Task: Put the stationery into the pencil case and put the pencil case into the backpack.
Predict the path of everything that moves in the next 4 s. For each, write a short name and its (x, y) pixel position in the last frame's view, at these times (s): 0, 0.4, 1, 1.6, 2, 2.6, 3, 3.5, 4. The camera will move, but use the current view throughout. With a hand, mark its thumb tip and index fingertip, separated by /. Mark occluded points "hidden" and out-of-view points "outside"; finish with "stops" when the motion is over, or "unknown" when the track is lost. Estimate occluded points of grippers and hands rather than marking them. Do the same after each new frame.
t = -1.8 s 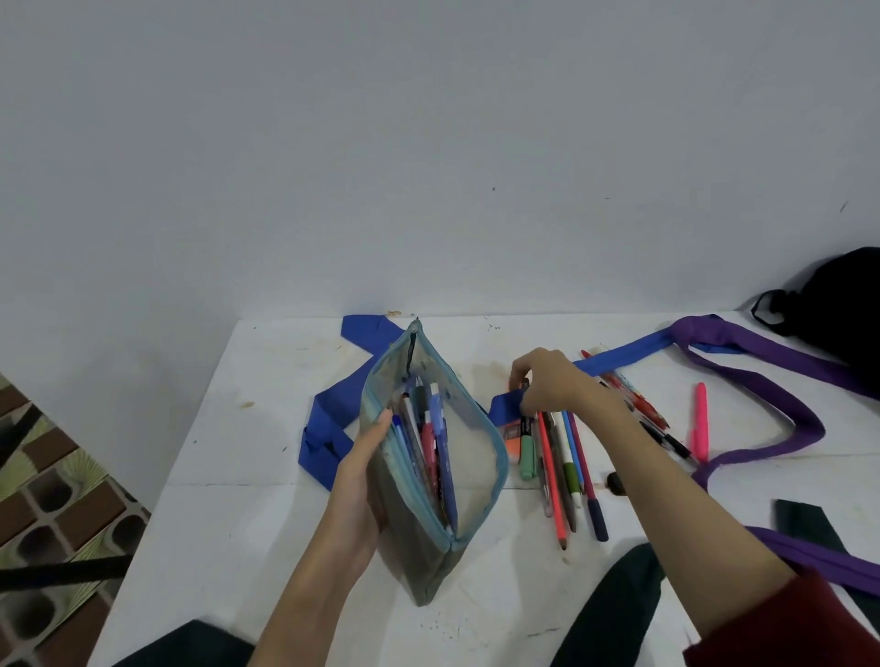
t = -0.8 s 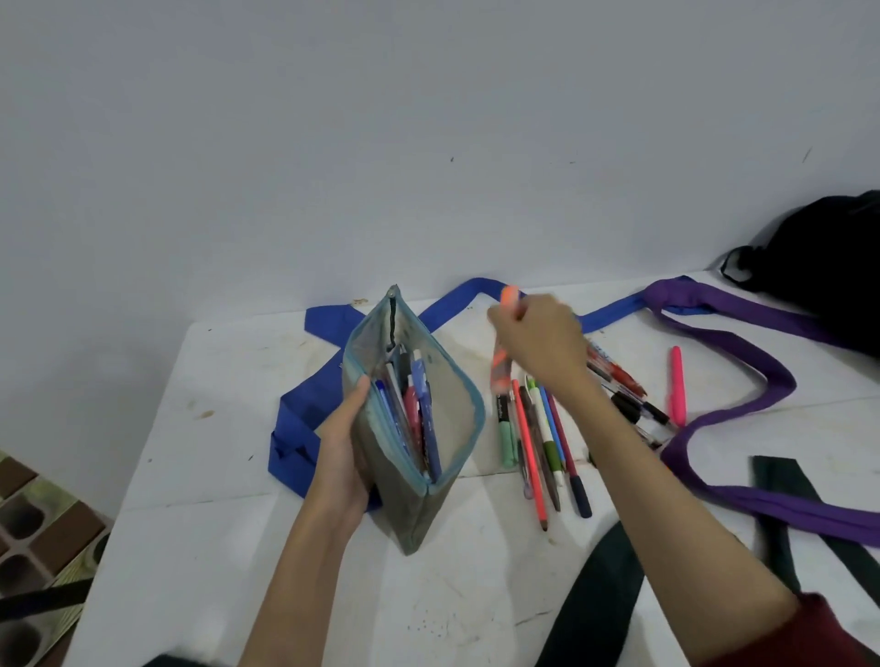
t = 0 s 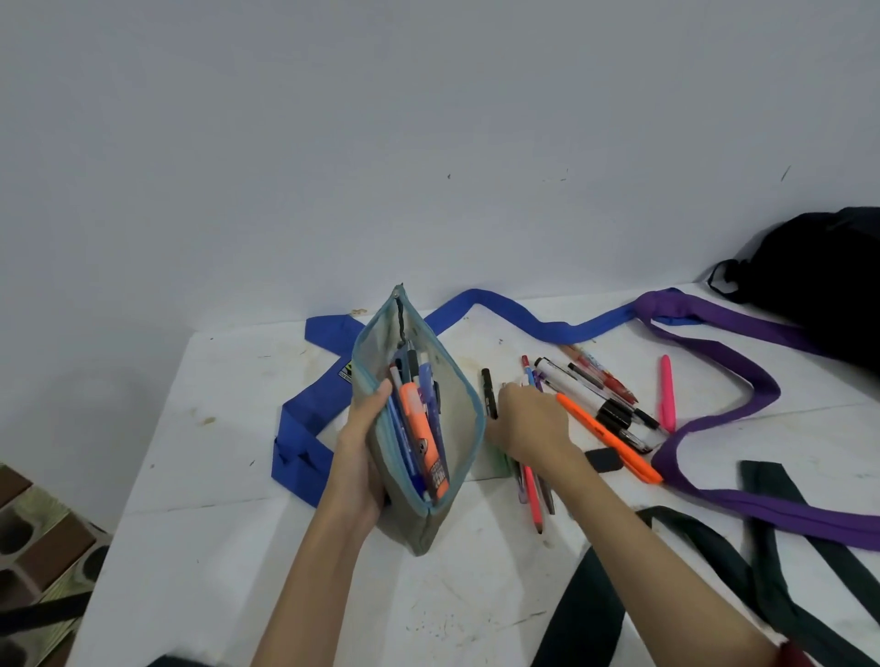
mesh pencil case with blue zipper: (417, 419) (417, 419) (418, 419) (440, 421) (430, 421) (433, 418) (434, 425) stops
thick salmon-orange highlighter: (424, 437) (425, 437) (426, 436) (446, 439) (437, 437) (438, 436) (447, 420) (444, 423) (448, 438)
black marker with mint cap: (491, 406) (518, 277) (466, 392) (421, 492) (415, 492) (414, 493) (424, 494) (426, 497) hidden
clear ballpoint pen: (520, 484) (520, 484) (520, 484) (523, 293) hidden hidden hidden hidden hidden
neon red pencil: (532, 492) (532, 492) (532, 492) (532, 492) (532, 492) (571, 289) (459, 395) (455, 405) (450, 404)
left hand: (387, 385)/(411, 379) (389, 385)/(408, 377) (377, 380)/(409, 375) (398, 386)/(432, 378) (389, 384)/(420, 379) (387, 378)/(415, 374) (400, 381)/(425, 374) (402, 380)/(427, 374) (418, 393)/(425, 377)
right hand: (480, 409)/(498, 416) (509, 275)/(505, 298) (501, 382)/(519, 405) (517, 286)/(512, 305) (522, 344)/(527, 375) (569, 278)/(558, 296) (443, 388)/(474, 414) (442, 377)/(466, 392) (510, 426)/(533, 434)

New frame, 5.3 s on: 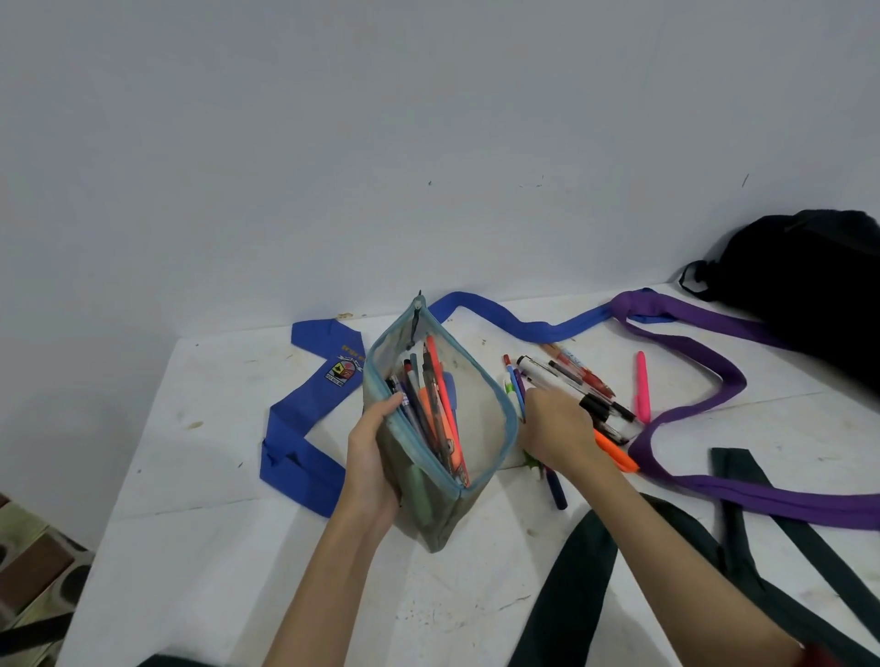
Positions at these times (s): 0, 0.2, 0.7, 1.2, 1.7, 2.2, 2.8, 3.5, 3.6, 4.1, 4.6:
black marker with mint cap: (418, 488) (419, 490) (422, 491) (420, 488) (422, 488) (423, 491) (420, 490) (423, 493) (424, 493) (429, 494) (436, 485)
neon red pencil: (445, 402) (446, 405) (442, 365) (442, 397) (443, 398) (440, 367) (443, 399) (439, 367) (440, 369) (446, 363) (444, 371)
white and green marker: (524, 433) (526, 418) (454, 419) (461, 424) (461, 422) (456, 374) (462, 425) (455, 377) (456, 376) hidden hidden
blue pencil: (518, 389) (518, 389) (520, 396) (522, 402) (557, 320) (431, 388) (408, 401) (407, 388) (403, 382) (410, 382) (417, 397)
long purple-red pen with dark cap: (553, 484) (553, 484) (553, 484) (553, 484) (553, 484) (553, 484) (523, 480) (434, 378) (430, 378) (432, 371) (463, 370)
right hand: (507, 411)/(523, 408) (513, 383)/(532, 402) (432, 397)/(465, 422) (517, 409)/(533, 413) (547, 331)/(546, 340) (428, 428)/(438, 430) (502, 431)/(519, 438) (430, 400)/(453, 419) (427, 401)/(457, 420) (424, 388)/(456, 408) (449, 383)/(455, 369)

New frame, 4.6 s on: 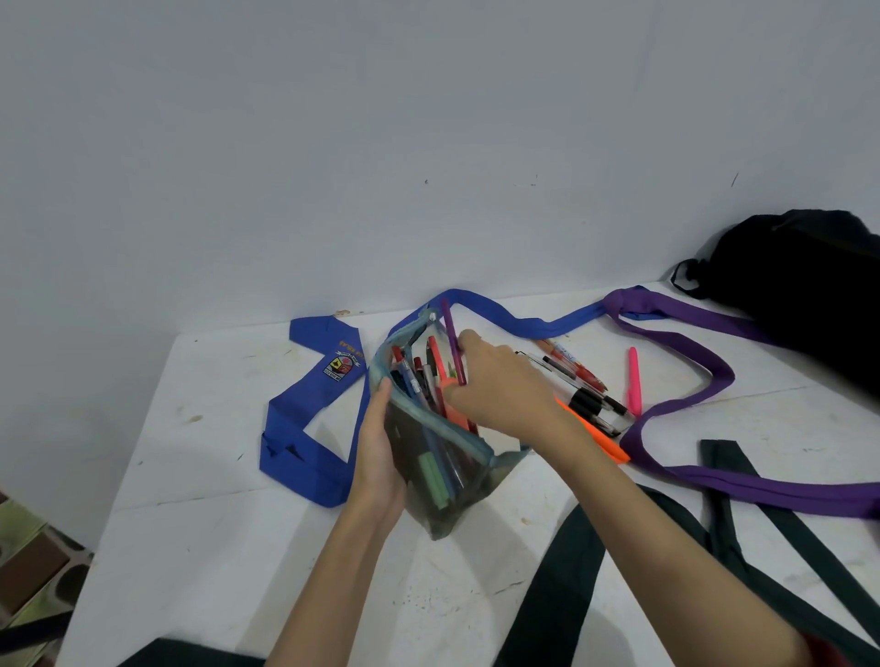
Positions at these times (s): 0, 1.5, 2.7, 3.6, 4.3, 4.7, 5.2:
mesh pencil case with blue zipper: (437, 429) (434, 429) (516, 444) (494, 434) stops
thick salmon-orange highlighter: hidden (448, 418) (523, 431) (498, 425) (504, 432) (504, 428) (499, 417)
black marker with mint cap: (432, 476) (417, 484) (502, 500) (479, 489) stops
white and green marker: hidden (470, 445) (543, 443) (518, 433) (517, 433) (516, 431) (521, 445)
blue pencil: (413, 389) hidden (477, 398) (451, 392) stops
long purple-red pen with dark cap: (457, 358) (418, 372) (500, 400) (473, 391) stops
small black eraser: hidden hidden (510, 382) (483, 377) stops
slim bright orange highlighter: (594, 432) (594, 432) (594, 432) (559, 312) (497, 405) (496, 403) (478, 402)
clear pen with black cap: (594, 419) (594, 419) (594, 419) (594, 419) (599, 345) (602, 293) (500, 424)
left hand: (393, 376)/(425, 377) (389, 377)/(416, 372) (505, 417)/(518, 409) (473, 414)/(483, 395) (467, 404)/(480, 394) (475, 405)/(483, 393) (477, 409)/(487, 398)
right hand: (444, 376)/(450, 363) (430, 321)/(416, 313) (499, 348)/(506, 342) (539, 284)/(564, 246) (554, 399)/(558, 398) (594, 283)/(609, 274) (501, 373)/(495, 386)

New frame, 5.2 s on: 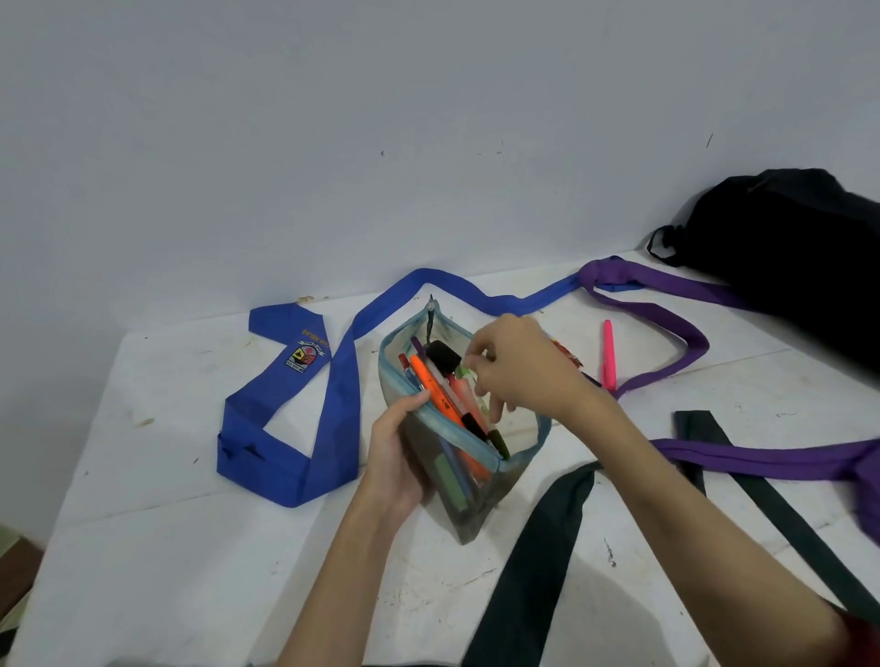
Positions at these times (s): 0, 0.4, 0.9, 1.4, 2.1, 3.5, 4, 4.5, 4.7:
mesh pencil case with blue zipper: (461, 421) (459, 424) (464, 420) (465, 421) (473, 385) stops
black marker with mint cap: (450, 480) (453, 481) (451, 479) (451, 479) (465, 452) hidden hidden hidden hidden
white and green marker: (491, 429) (485, 413) (478, 393) (468, 376) (487, 365) (478, 360) hidden hidden hidden
small black eraser: (443, 356) (435, 342) (441, 345) (439, 345) (443, 312) (442, 325) stops
slim bright orange highlighter: (437, 391) (443, 391) (443, 394) (442, 394) (447, 367) (469, 429) (470, 429) (465, 424) (465, 423)
clear pen with black cap: (466, 410) (489, 425) (480, 416) (481, 421) hidden hidden hidden hidden hidden
white marker with black cap: (531, 362) (531, 362) (523, 354) (507, 324) (478, 375) (467, 369) stops
slim black pen: (561, 363) (561, 363) hidden hidden (537, 342) (492, 384) stops
clear pen with black grip: (541, 339) (541, 339) (541, 339) (541, 339) (541, 339) (545, 343) (506, 284) (481, 368) (483, 364)
red pen: (565, 355) (565, 355) (565, 355) (565, 355) (565, 355) (565, 355) (565, 355) (565, 355) (530, 318)
left hand: (442, 395)/(455, 382) (444, 400)/(456, 390) (440, 392)/(453, 381) (444, 394)/(456, 380) (460, 367)/(460, 355) stops
right hand: (468, 356)/(463, 369) (439, 333)/(448, 335) (532, 366)/(544, 366) (479, 331)/(499, 292) (545, 352)/(550, 351) (553, 356)/(561, 355) (497, 275)/(508, 284) (533, 284)/(532, 312) (539, 331)/(548, 327)

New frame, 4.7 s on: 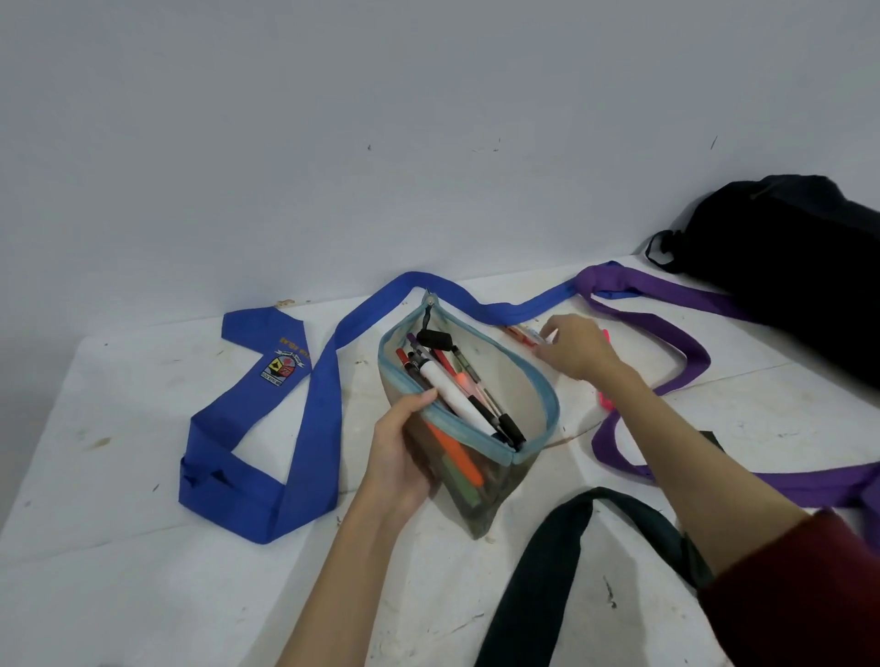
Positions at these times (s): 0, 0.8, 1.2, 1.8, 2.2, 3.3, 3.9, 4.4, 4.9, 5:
mesh pencil case with blue zipper: (467, 414) (473, 416) (470, 418) (478, 420) (479, 423) (477, 424) (502, 434) (528, 449) (531, 410) (526, 420)
small black eraser: (435, 340) (440, 340) (444, 340) (454, 346) (453, 347) hidden hidden hidden hidden hidden
slim bright orange highlighter: (457, 455) (459, 457) (456, 460) (463, 467) (464, 464) (463, 459) (456, 468) (505, 436) hidden hidden
white marker with black cap: (459, 399) (464, 403) (462, 405) (469, 409) (469, 408) (465, 405) (486, 422) (515, 424) (507, 412) (505, 410)
clear pen with black grip: (477, 385) (482, 375) (484, 370) (495, 376) (494, 376) hidden hidden hidden hidden hidden
red pen: (531, 340) (524, 381) (507, 401) (524, 404) (519, 404) (518, 427) (558, 462) hidden hidden hidden
pink highlighter: (605, 397) (608, 387) (609, 382) (544, 321) (549, 318) (479, 359) (509, 425) (539, 424) (510, 401) (507, 419)
pale patterned pencil: (563, 350) (563, 350) (563, 350) (550, 333) (592, 351) (494, 417) (540, 418) hidden hidden hidden
left hand: (449, 396)/(455, 379) (450, 397)/(459, 381) (456, 400)/(460, 376) (454, 404)/(465, 384) (456, 401)/(463, 379) (463, 402)/(464, 382) (497, 407)/(512, 411) (499, 423)/(539, 414) (447, 405)/(419, 416) (443, 415)/(418, 422)
right hand: (536, 343)/(544, 338) (471, 367)/(501, 376) (595, 333)/(603, 338) (539, 335)/(555, 341) (552, 341)/(559, 344) (482, 364)/(495, 369) (564, 337)/(541, 324) (583, 366)/(563, 316) (648, 340)/(636, 344) (627, 360)/(616, 363)

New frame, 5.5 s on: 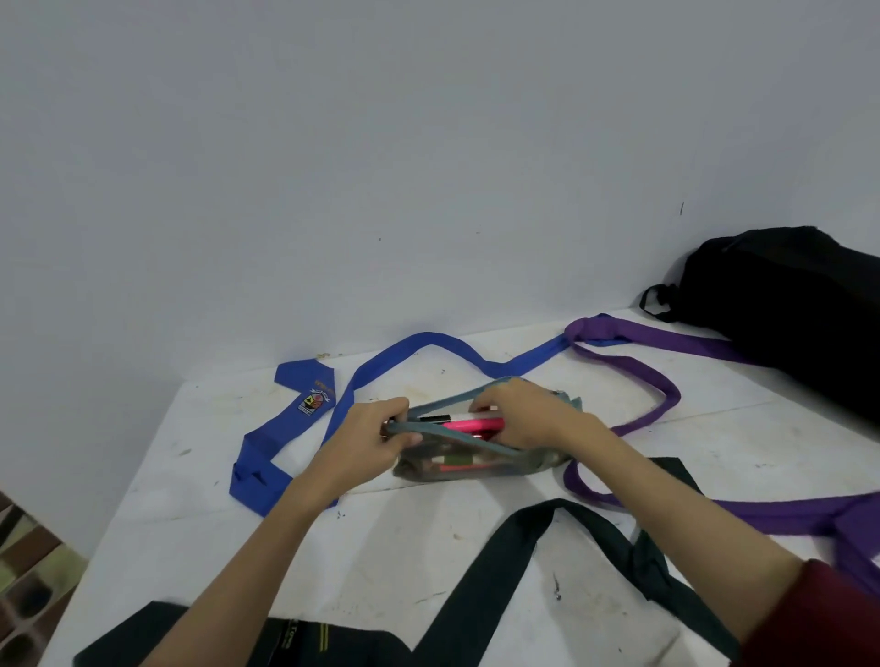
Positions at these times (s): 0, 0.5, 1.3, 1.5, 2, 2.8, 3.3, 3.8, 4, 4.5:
mesh pencil case with blue zipper: (474, 437) (490, 434) (489, 433) (494, 429) (513, 434) (482, 446) (470, 445) (495, 457) (524, 437) (746, 353)
white marker with black cap: (461, 417) (498, 421) (471, 422) (473, 420) hidden hidden hidden hidden hidden hidden
pink highlighter: (472, 425) (502, 436) (462, 450) (465, 445) (507, 429) (474, 441) (466, 439) (532, 449) (563, 407) (738, 290)
left hand: (418, 431)/(400, 436) (430, 427)/(436, 416) (572, 383)/(572, 403) (557, 382)/(562, 405) (457, 396)/(445, 411) (424, 416)/(401, 442) (362, 429)/(341, 421) (514, 474)/(501, 437) (560, 447)/(540, 418) (776, 314)/(770, 339)
right hand: (484, 432)/(470, 420) (545, 411)/(539, 391) (567, 412)/(575, 404) (565, 403)/(573, 395) (570, 393)/(579, 386) (472, 411)/(481, 416) (473, 404)/(478, 408) (550, 425)/(553, 422) (597, 368)/(594, 369) (841, 287)/(861, 277)

